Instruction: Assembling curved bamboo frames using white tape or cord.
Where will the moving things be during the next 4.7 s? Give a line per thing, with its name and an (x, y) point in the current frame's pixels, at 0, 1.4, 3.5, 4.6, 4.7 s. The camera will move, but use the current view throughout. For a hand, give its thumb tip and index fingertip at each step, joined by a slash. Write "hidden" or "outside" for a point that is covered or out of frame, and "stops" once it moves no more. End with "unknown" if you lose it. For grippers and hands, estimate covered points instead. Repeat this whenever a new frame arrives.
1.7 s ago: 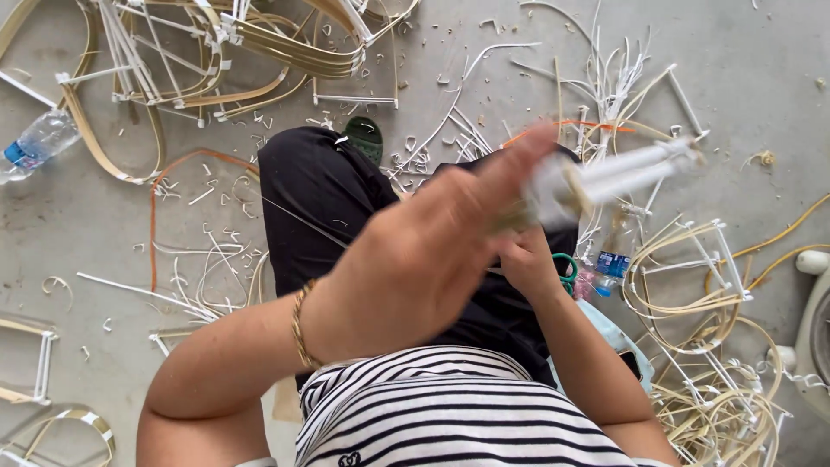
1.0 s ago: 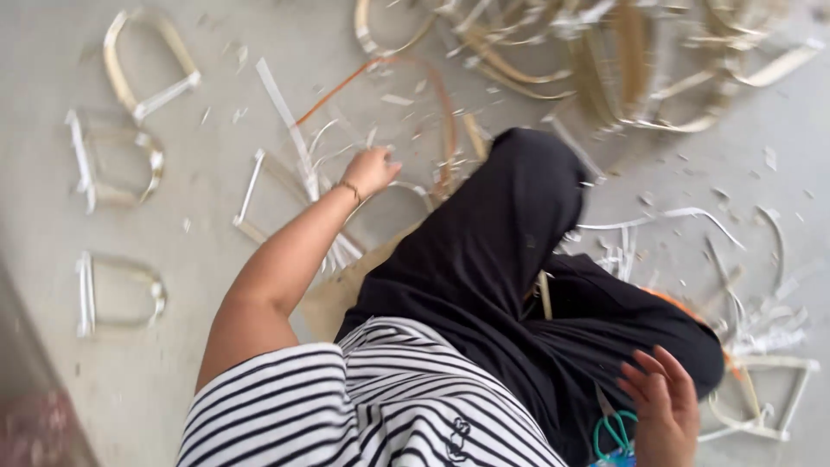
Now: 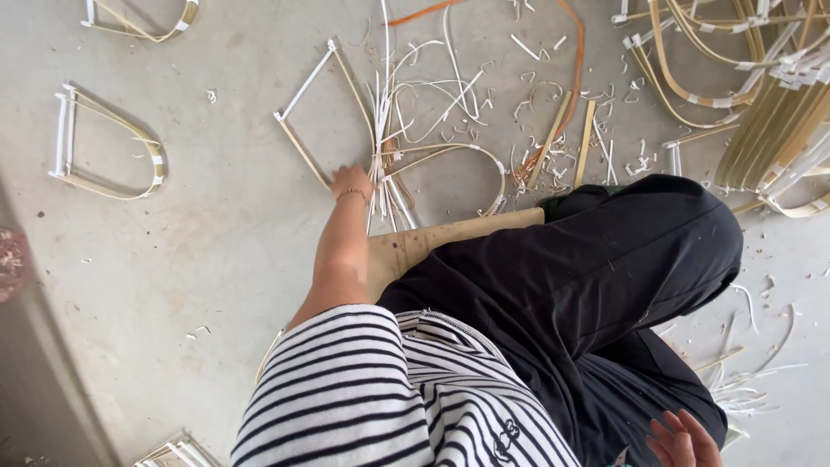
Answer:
single bent bamboo strip: (331, 130) (667, 287) hidden hidden hidden
white wrapped crossbar stick: (305, 82) (567, 312) outside (610, 416) (609, 406)
double-strip curved bamboo frame: hidden hidden hidden (670, 123) (657, 178)
left hand: (373, 177)/(359, 167) outside (701, 157)/(710, 141) (609, 107)/(669, 41) (618, 111)/(641, 120)
right hand: (686, 432)/(685, 417) outside outside outside/(712, 462) outside

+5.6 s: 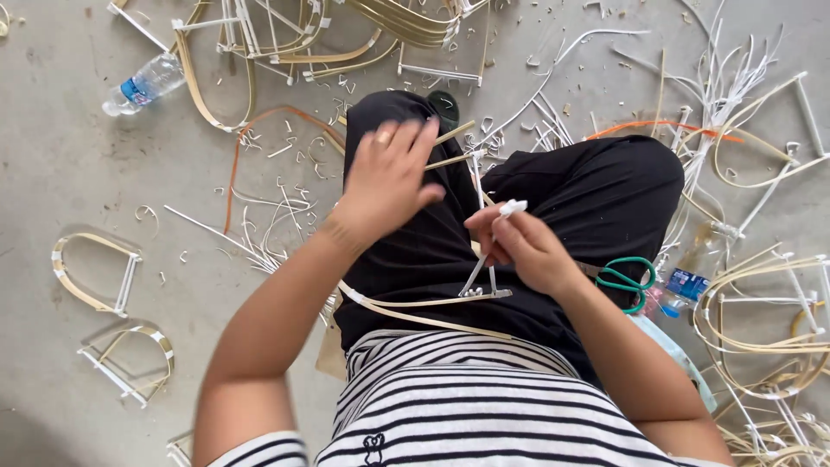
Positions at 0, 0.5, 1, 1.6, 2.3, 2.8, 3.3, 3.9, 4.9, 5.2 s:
white wrapped crossbar stick: (488, 252) (501, 236) (470, 268) (463, 270) (458, 263) (456, 263) (459, 270) (462, 263) stops
double-strip curved bamboo frame: (396, 253) (394, 255) (366, 231) (373, 245) (368, 242) (372, 241) (373, 240) (379, 237) stops
left hand: (439, 198)/(429, 136) (427, 179)/(420, 146) (397, 146)/(396, 129) (449, 239)/(451, 210) (468, 250)/(454, 237) (463, 245)/(452, 232) (468, 244)/(456, 231) (456, 221)/(465, 211) (473, 229)/(476, 224) (479, 224)/(470, 228)
right hand: (503, 218)/(477, 220) (574, 206)/(537, 217) (472, 231)/(466, 254) (454, 251)/(452, 264) (528, 208)/(523, 206) (498, 239)/(498, 213) (451, 260)/(457, 262) (453, 246)/(452, 248) (472, 248)/(472, 255) (494, 243)/(499, 236)

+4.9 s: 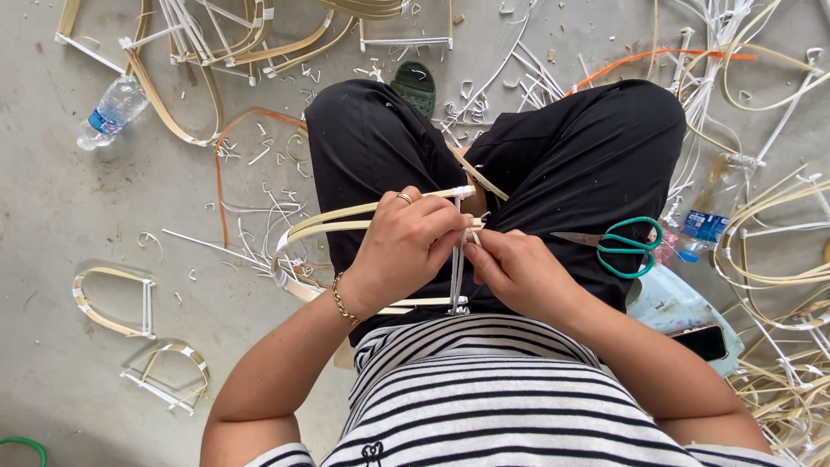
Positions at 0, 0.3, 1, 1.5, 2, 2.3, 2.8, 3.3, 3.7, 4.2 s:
white wrapped crossbar stick: (458, 270) (457, 271) (463, 274) (469, 271) (466, 268) (473, 280) (460, 267) stops
left hand: (462, 231)/(464, 226) (467, 227)/(457, 231) (466, 237)/(467, 230) (459, 235)/(477, 217) (455, 237)/(470, 224) (465, 256)/(468, 246) (451, 225)/(450, 219) (456, 222)/(457, 215) (464, 222)/(451, 216) (463, 224)/(451, 217)
right hand: (467, 246)/(469, 252) (486, 244)/(491, 235) (477, 206)/(471, 224) (475, 193)/(465, 215) (471, 208)/(458, 195) (456, 183)/(447, 178) (474, 240)/(477, 217) (499, 216)/(497, 221) (493, 194)/(490, 208) (477, 205)/(478, 225)

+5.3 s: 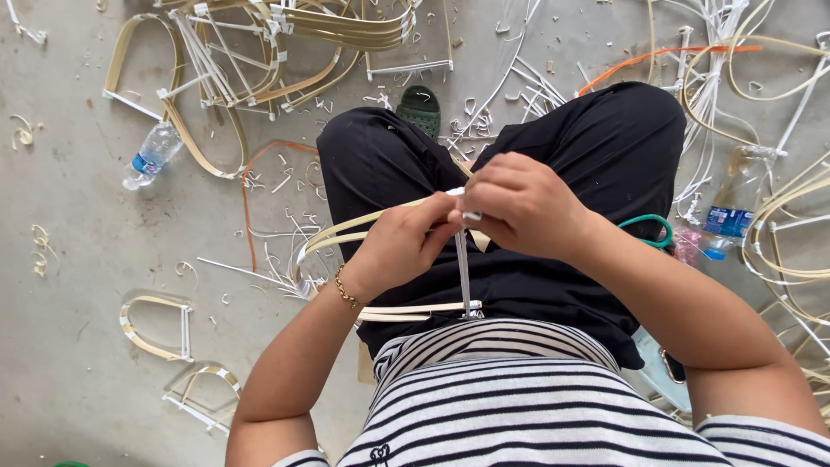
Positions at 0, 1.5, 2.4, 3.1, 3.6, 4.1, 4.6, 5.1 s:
left hand: (459, 226)/(453, 215) (448, 243)/(435, 238) (452, 254)/(444, 247) (444, 235)/(446, 231) (459, 238)/(449, 230) (462, 241)/(450, 235) (444, 229)/(459, 215) (442, 228)/(455, 216)
right hand: (461, 218)/(474, 206) (479, 242)/(466, 234) (478, 246)/(459, 243) (473, 253)/(470, 241) (473, 237)/(467, 222) (469, 222)/(462, 216) (469, 227)/(462, 210) (456, 232)/(457, 231)

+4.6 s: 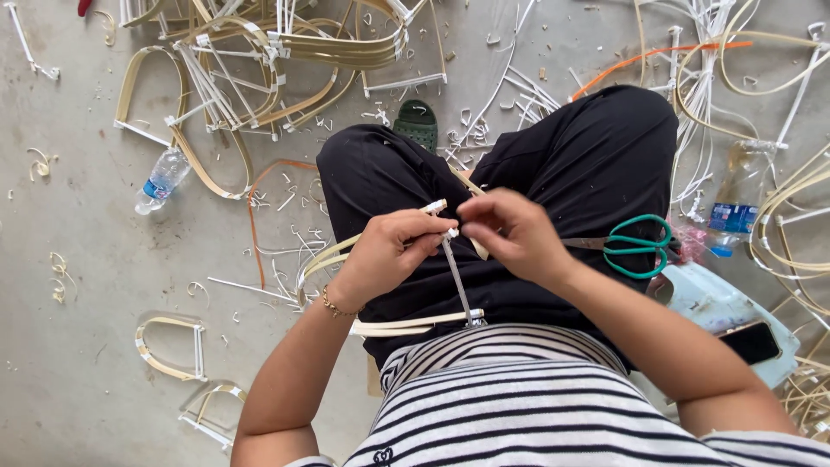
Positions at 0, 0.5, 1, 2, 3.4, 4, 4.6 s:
white wrapped crossbar stick: (458, 278) (458, 278) (459, 279) (462, 278) (404, 253) (458, 265) (456, 273)
double-strip curved bamboo frame: (380, 272) (380, 273) (385, 273) (392, 280) (360, 296) (371, 278) (380, 277)
green-handled scissors: (622, 245) (622, 245) (622, 245) (531, 249) (604, 254) stops
left hand: (440, 239)/(453, 226) (437, 239)/(449, 227) (439, 241)/(451, 232) (435, 225)/(451, 214) (381, 188)/(390, 185) (422, 235)/(418, 218) (445, 246)/(445, 231)
right hand: (465, 237)/(456, 221) (453, 242)/(454, 241) (458, 247)/(463, 253) (523, 271)/(519, 234) (401, 273)/(409, 251) (447, 253)/(449, 256) (508, 202)/(506, 199)

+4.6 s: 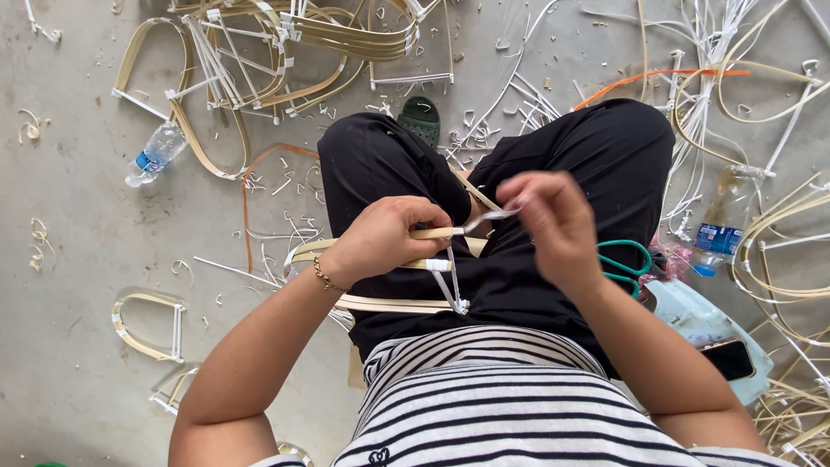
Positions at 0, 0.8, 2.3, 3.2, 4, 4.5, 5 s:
left hand: (445, 244)/(446, 230) (444, 247)/(441, 218) (437, 233)/(440, 225) (444, 243)/(446, 233) (425, 226)/(425, 217) (425, 221)/(423, 215) (424, 228)/(429, 222)
right hand: (512, 205)/(512, 201) (452, 249)/(451, 246) (453, 256)/(453, 238) (453, 199)/(455, 217) (456, 225)/(455, 208) (430, 236)/(433, 223) (475, 215)/(469, 229)

